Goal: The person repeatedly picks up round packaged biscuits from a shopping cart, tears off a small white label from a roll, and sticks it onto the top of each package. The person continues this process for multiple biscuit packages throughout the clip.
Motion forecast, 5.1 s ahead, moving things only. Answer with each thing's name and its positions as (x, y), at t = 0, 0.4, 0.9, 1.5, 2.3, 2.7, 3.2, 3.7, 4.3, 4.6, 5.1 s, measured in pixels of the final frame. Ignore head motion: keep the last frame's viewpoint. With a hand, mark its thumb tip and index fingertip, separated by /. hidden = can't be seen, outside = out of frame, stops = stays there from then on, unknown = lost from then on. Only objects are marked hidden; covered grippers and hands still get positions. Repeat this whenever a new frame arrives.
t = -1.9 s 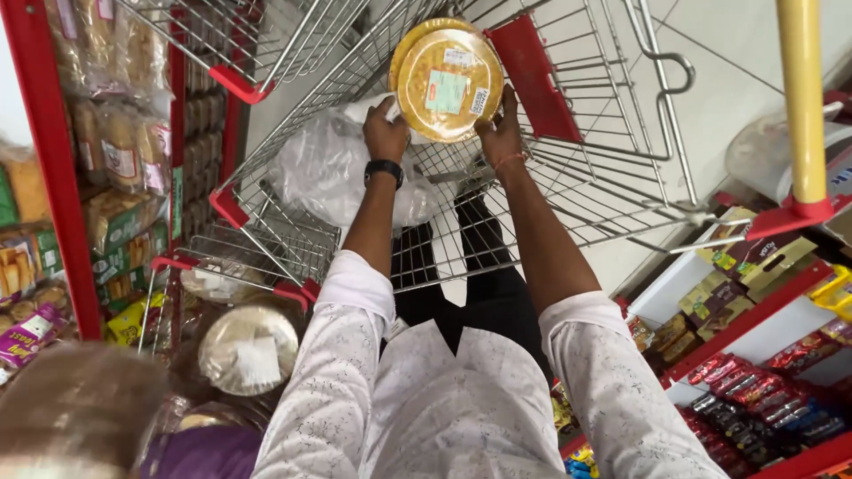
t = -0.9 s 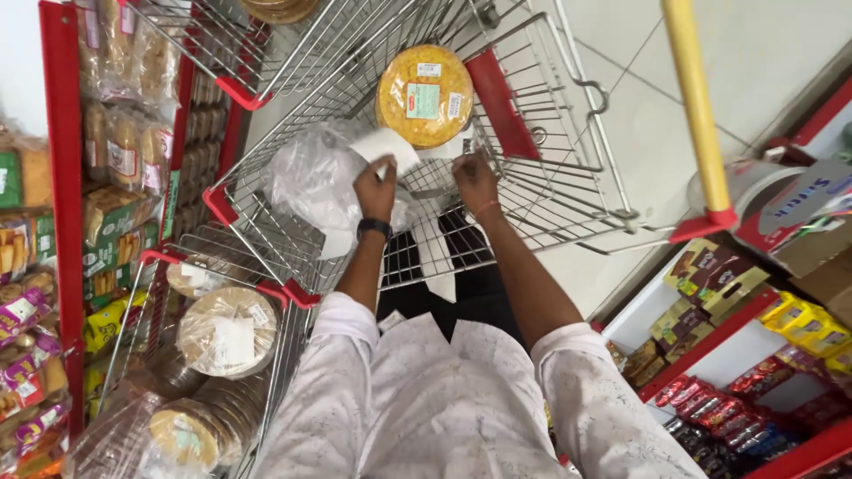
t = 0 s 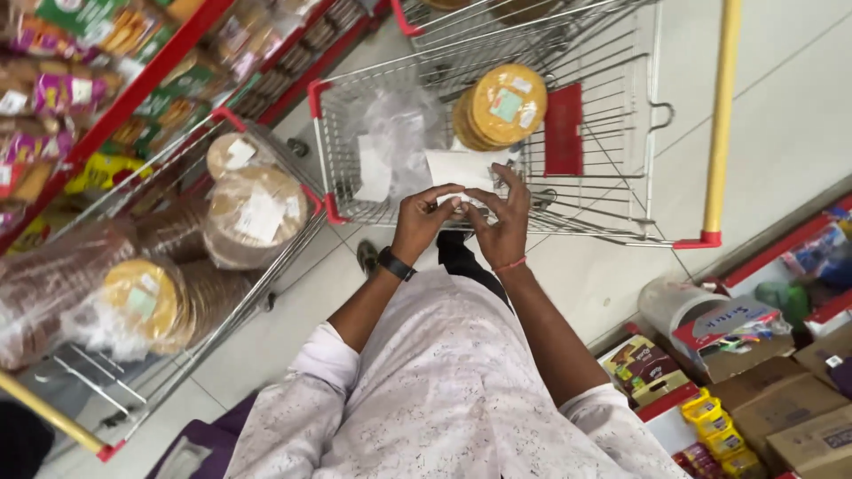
round yellow biscuit package: (141, 298) (141, 298) (141, 298) (141, 298) (141, 298) (141, 298) (141, 298) (141, 298) (160, 326) (166, 328) (167, 314)
white label backing strip: (459, 173) (303, 247) (177, 303) (82, 334) outside outside outside outside outside outside outside
clear plastic bag: (122, 311) (122, 311) (122, 311) (122, 311) (192, 302) (202, 286) (202, 291) (204, 289) (174, 315) stops
left hand: (458, 200)/(461, 186) (341, 240)/(344, 224) (252, 290)/(252, 278) (194, 305)/(191, 290) (69, 413)/(46, 407) (97, 364)/(25, 372) (73, 368)/(30, 365) (107, 365)/(42, 361) (89, 339)/(48, 341) (76, 342)/(54, 339) (78, 375)/(62, 369)
right hand: (464, 208)/(469, 190) (346, 245)/(345, 233) (258, 291)/(257, 282) (192, 307)/(186, 301) (131, 338)/(116, 349) (123, 339)/(106, 344) (155, 348)/(141, 338) (157, 319)/(173, 294) (129, 320)/(144, 304) (139, 322)/(151, 310) (147, 321)/(151, 309)

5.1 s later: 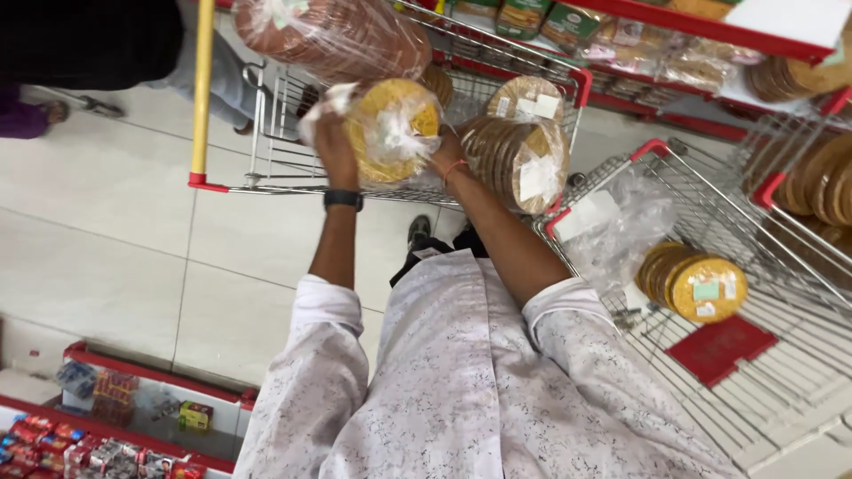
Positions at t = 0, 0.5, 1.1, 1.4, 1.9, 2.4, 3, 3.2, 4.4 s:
round yellow biscuit package: (397, 128) (469, 141) (581, 236) (615, 288) (717, 396) (749, 420) (767, 341) (771, 340) (797, 367)
round yellow biscuit package: hidden (392, 126) (423, 110) stops
white label backing strip: (326, 109) (335, 113) hidden hidden hidden hidden outside hidden hidden
clear plastic bag: (389, 130) (410, 125) (436, 103) stops
left hand: (353, 121)/(342, 98) (370, 144)/(345, 112) (542, 192)/(534, 218) (597, 254)/(608, 249) (733, 350)/(733, 356) (786, 376)/(783, 384) (838, 333)/(837, 354) (844, 332)/(847, 353) outside/(847, 357)
right hand: (419, 138)/(425, 130) (509, 151)/(512, 143) (654, 290)/(650, 277) (738, 375)/(708, 339) outside outside (847, 439)/outside outside (798, 434)/(839, 446)

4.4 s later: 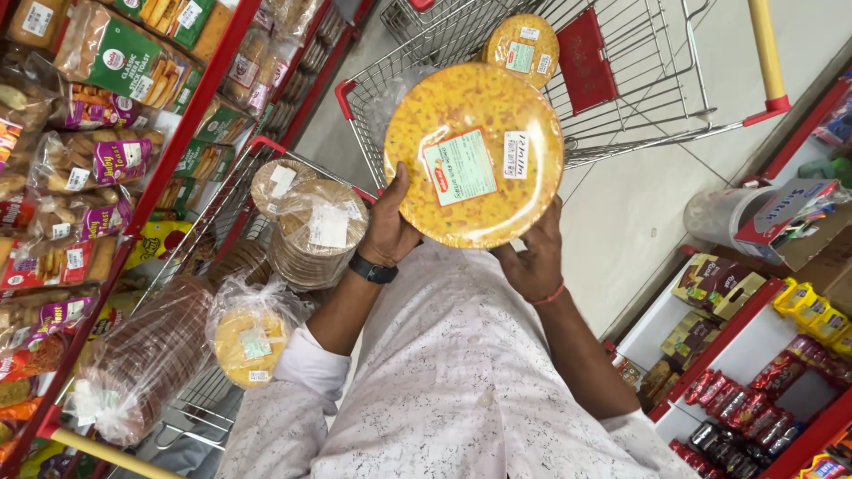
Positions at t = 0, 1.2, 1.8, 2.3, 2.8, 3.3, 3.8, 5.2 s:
round yellow biscuit package: (474, 156) (452, 218) (466, 225) (510, 186) (538, 133) (539, 61) (537, 37) (531, 50)
small white barcode sticker: (518, 245) (481, 206) (494, 212) (552, 186) (572, 132) (565, 57) (559, 33) (552, 54)
left hand: (400, 165)/(434, 150) (442, 188)/(405, 206) (450, 195)/(422, 209) (460, 185)/(470, 185) (497, 113)/(503, 126) (509, 64)/(506, 70) (506, 63)/(495, 48) (397, 209)/(397, 199)
right hand: (484, 236)/(492, 214) (493, 198)/(510, 195) (500, 191)/(516, 166) (578, 176)/(574, 168) (577, 157)/(582, 150) (566, 80)/(568, 79) (547, 66)/(570, 39) (416, 202)/(416, 187)

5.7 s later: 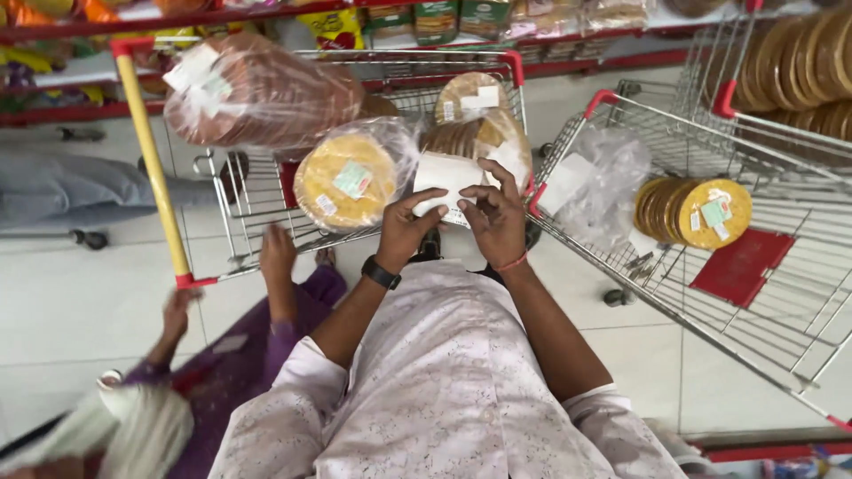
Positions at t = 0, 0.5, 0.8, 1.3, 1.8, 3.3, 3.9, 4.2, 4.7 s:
white label backing strip: (446, 184) (426, 181) (457, 188) (527, 173) (624, 187) (584, 108) (507, 207) stops
clear plastic bag: (359, 170) (359, 170) (359, 170) (359, 170) (359, 170) (359, 170) (366, 168) (364, 159) (371, 155)
small white barcode sticker: (455, 216) hidden hidden hidden hidden (643, 231) (559, 214) (546, 216) (544, 219)
left hand: (443, 210)/(445, 192) (433, 203)/(435, 177) (455, 202)/(460, 173) (500, 191)/(511, 159) (568, 195)/(584, 168) (490, 134)/(493, 113) (389, 182)/(393, 173) (405, 185)/(401, 135) (393, 178)/(402, 160)
right hand: (461, 202)/(463, 194) (446, 209)/(449, 192) (467, 204)/(467, 190) (513, 198)/(521, 187) (583, 209)/(593, 196) (657, 234)/(660, 234) (572, 210)/(570, 207) (558, 213)/(557, 209) (557, 215)/(557, 210)

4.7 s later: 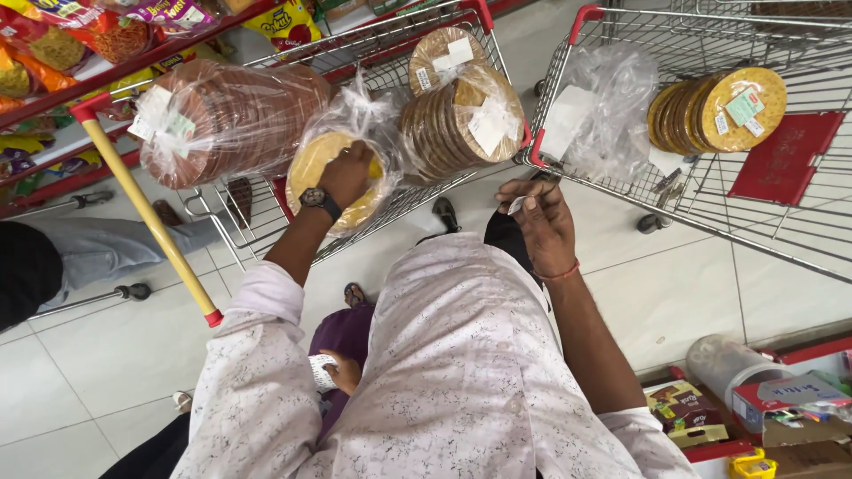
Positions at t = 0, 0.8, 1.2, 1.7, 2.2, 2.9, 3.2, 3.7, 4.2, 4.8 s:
round yellow biscuit package: (333, 180) (343, 191) (458, 166) (615, 222) (611, 226) (564, 203) (464, 127) (470, 128) (546, 158) (561, 202)
clear plastic bag: (346, 157) (336, 170) (452, 152) (564, 210) (553, 212) (546, 189) (530, 186) (592, 158) (614, 153) (622, 149)
small white barcode sticker: (516, 205) (543, 213) (596, 208) (730, 200) (726, 185) (684, 143) (669, 128) hidden hidden (591, 186)
left hand: (367, 182)/(372, 162) (349, 168)/(348, 156) (458, 183)/(443, 166) (588, 197)/(589, 170) (565, 206)/(567, 185) (526, 196)/(517, 164) (442, 163)/(425, 146) (432, 165)/(418, 146) (504, 165)/(497, 147) (563, 163)/(563, 131)
right hand: (528, 199)/(528, 193) (558, 210)/(556, 205) (614, 208)/(613, 202) (695, 211)/(764, 203) (689, 202)/(762, 188) (662, 141)/(726, 114) (637, 152)/(691, 123) (707, 126)/(756, 106) (695, 152)/(720, 135) (603, 190)/(601, 177)

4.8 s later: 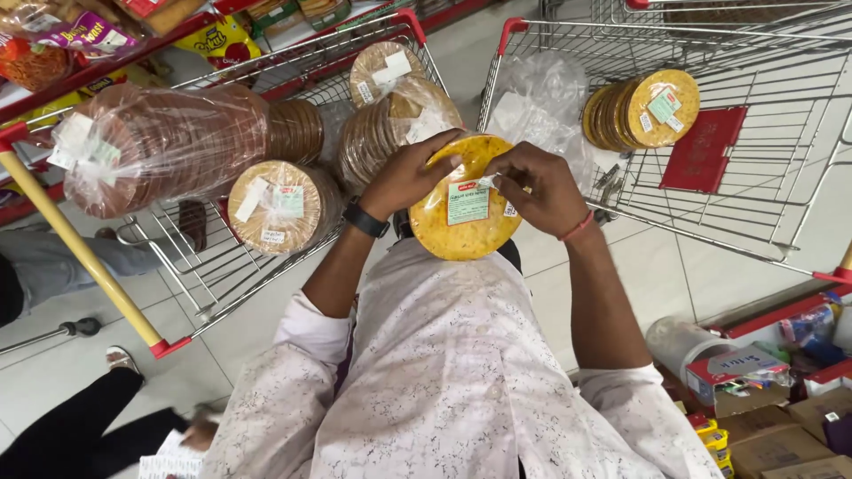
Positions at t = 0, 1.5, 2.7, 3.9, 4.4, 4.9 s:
round yellow biscuit package: (466, 198) (562, 194) (814, 112) (706, 114) stops
clear plastic bag: (549, 144) (549, 144) (549, 144) (563, 158) (552, 169) (546, 176)
small white barcode sticker: (489, 180) (594, 168) outside (714, 107) stops
left hand: (459, 160)/(460, 130) (546, 161)/(537, 131) (696, 163)/(694, 136) (565, 185)/(560, 150) (545, 219)/(551, 193) (539, 208)/(533, 192)
right hand: (497, 182)/(493, 171) (581, 177)/(593, 161) (731, 174)/(733, 173) (592, 157)/(579, 149) (561, 190)/(555, 172) (559, 199)/(546, 179)

